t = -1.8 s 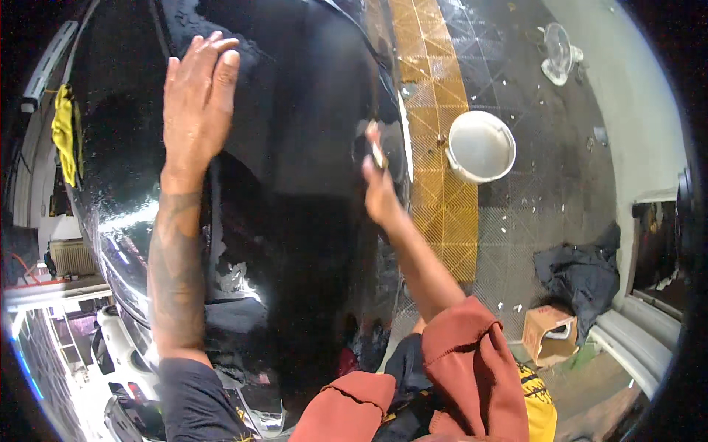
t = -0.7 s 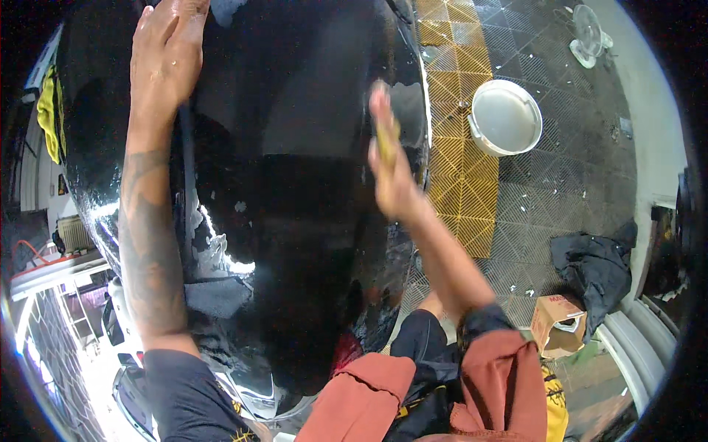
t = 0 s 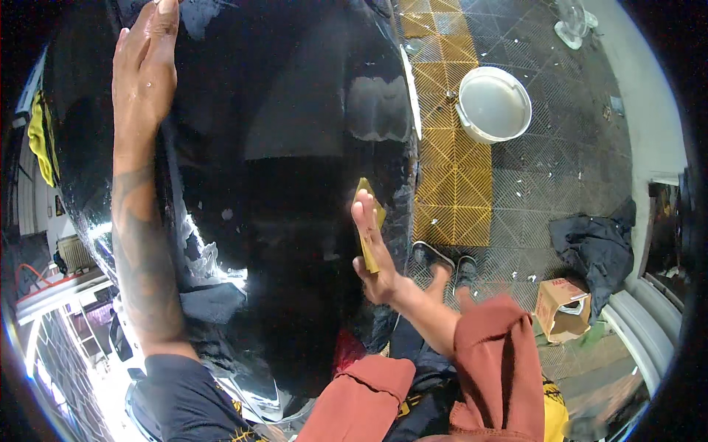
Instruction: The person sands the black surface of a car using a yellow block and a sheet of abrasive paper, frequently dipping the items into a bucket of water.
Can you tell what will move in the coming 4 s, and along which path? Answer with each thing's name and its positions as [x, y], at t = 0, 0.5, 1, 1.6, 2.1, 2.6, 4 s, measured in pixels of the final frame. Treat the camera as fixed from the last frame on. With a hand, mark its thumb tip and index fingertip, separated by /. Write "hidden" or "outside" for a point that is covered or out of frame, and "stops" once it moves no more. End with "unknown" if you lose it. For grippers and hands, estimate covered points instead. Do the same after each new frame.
sanding block with yellow abrasive paper: [370, 224] [380, 185] [389, 110] hidden hidden hidden [395, 192]
left hand: [169, 0]/outside [169, 2]/outside [170, 3]/outside outside unknown
right hand: [356, 229]/[359, 177] [363, 190]/[371, 141] [380, 142]/[376, 107] [422, 135]/[416, 126] [409, 81]/[400, 82] [417, 115]/[409, 110] [387, 188]/[395, 149]

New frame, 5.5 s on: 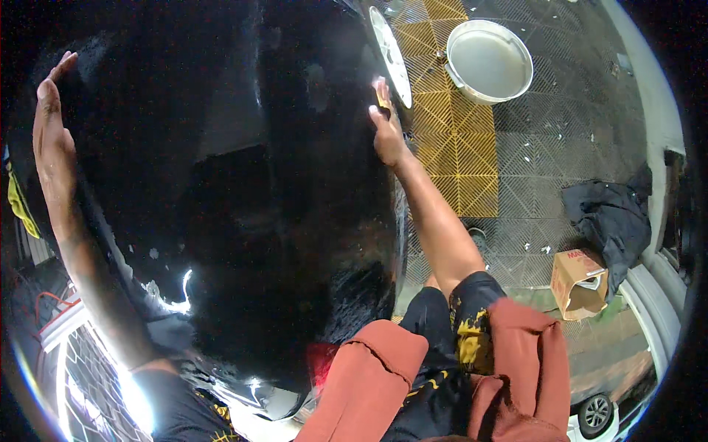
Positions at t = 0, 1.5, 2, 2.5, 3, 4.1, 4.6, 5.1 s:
sanding block with yellow abrasive paper: [383, 101] [364, 188] [368, 191] [363, 186] [354, 183] [331, 193] [316, 137] [308, 93]
right hand: [370, 127]/[378, 93] [353, 193]/[353, 151] [352, 197]/[352, 150] [345, 199]/[350, 152] [337, 195]/[341, 144] [315, 210]/[316, 152] [302, 177]/[299, 112] [288, 147]/[294, 81]

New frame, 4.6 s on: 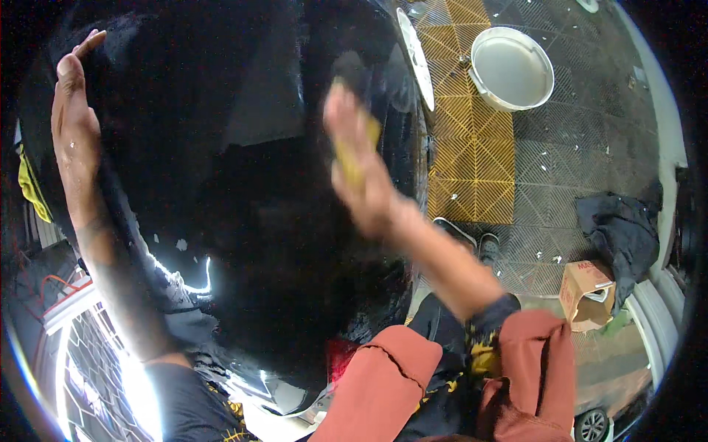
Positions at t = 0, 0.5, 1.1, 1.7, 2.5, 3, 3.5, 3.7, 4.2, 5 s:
sanding block with yellow abrasive paper: [352, 135] [346, 91] [345, 185] [309, 97] [296, 142] [323, 72] [321, 126] [324, 104] [340, 153] [372, 169]
left hand: [69, 58]/[101, 29] [70, 57]/[102, 30] [71, 57]/[106, 29] [74, 53]/[109, 26] [80, 53]/[111, 25] [82, 52]/[111, 27] [84, 50]/[111, 26] [83, 53]/[112, 28] [127, 38]/[137, 29] [119, 40]/[130, 27]
right hand: [335, 174]/[337, 109] [323, 143]/[333, 78] [322, 196]/[320, 129] [290, 177]/[285, 97] [275, 176]/[273, 96] [299, 134]/[307, 66] [300, 150]/[308, 78] [304, 150]/[309, 77] [325, 158]/[325, 91] [377, 166]/[368, 117]

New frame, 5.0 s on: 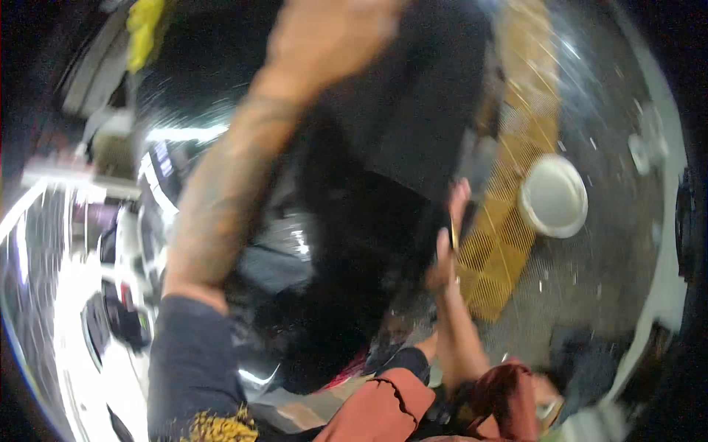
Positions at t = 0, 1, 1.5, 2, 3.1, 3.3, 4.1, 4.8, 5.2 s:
sanding block with yellow abrasive paper: [455, 224] [447, 248] [413, 296] [419, 274] [403, 294] [449, 208] [442, 224] [444, 221] [446, 217]
left hand: [395, 4]/outside outside outside outside outside outside outside outside outside
right hand: [461, 224]/[470, 188] [425, 256]/[453, 221] [387, 289]/[429, 249] [386, 281]/[426, 237] [381, 296]/[415, 254] [407, 250]/[444, 207] [399, 263]/[435, 221] [396, 261]/[437, 221] [407, 240]/[450, 202]

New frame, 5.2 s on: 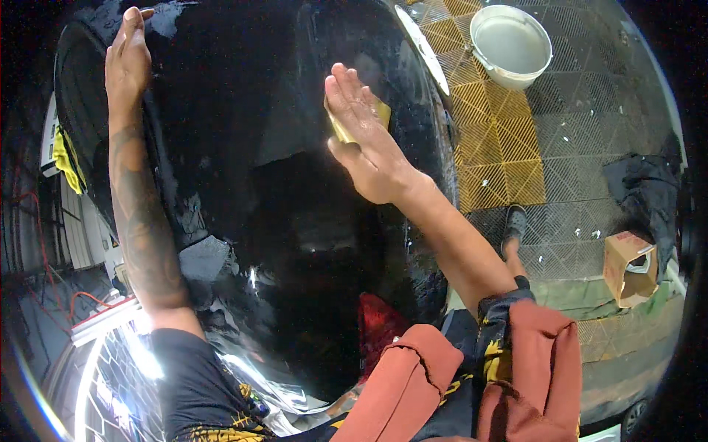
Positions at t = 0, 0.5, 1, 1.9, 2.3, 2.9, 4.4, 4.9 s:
sanding block with yellow abrasive paper: [355, 113] [373, 193] [376, 154] [383, 123] [393, 114] [403, 199] [405, 197] [410, 169]
right hand: [339, 164]/[343, 97] [345, 210]/[341, 140] [349, 176]/[350, 110] [360, 167]/[360, 106] [374, 143]/[376, 96] [384, 205]/[381, 150] [388, 182]/[385, 140] [393, 175]/[385, 131]

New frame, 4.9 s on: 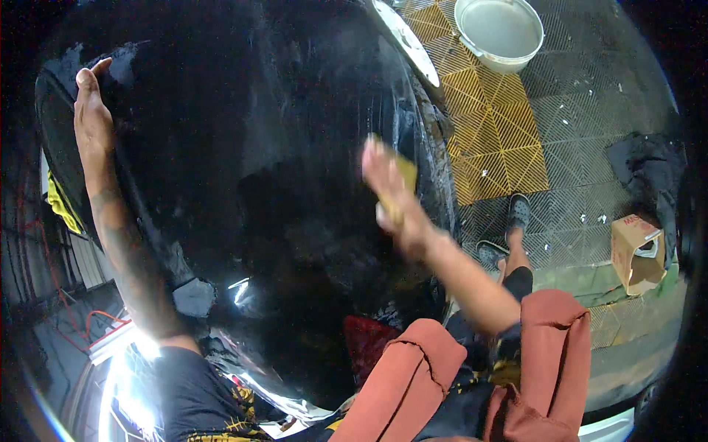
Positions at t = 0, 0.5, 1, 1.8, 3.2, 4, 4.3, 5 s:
sanding block with yellow abrasive paper: [394, 180] [400, 98] [409, 127] [424, 151] [410, 123] [389, 105] [380, 120] [351, 157]
right hand: [376, 188]/[364, 142] [386, 127]/[378, 95] [394, 135]/[389, 101] [419, 144]/[407, 118] [397, 153]/[399, 114] [361, 141]/[367, 97] [358, 154]/[357, 106] [330, 178]/[320, 118]

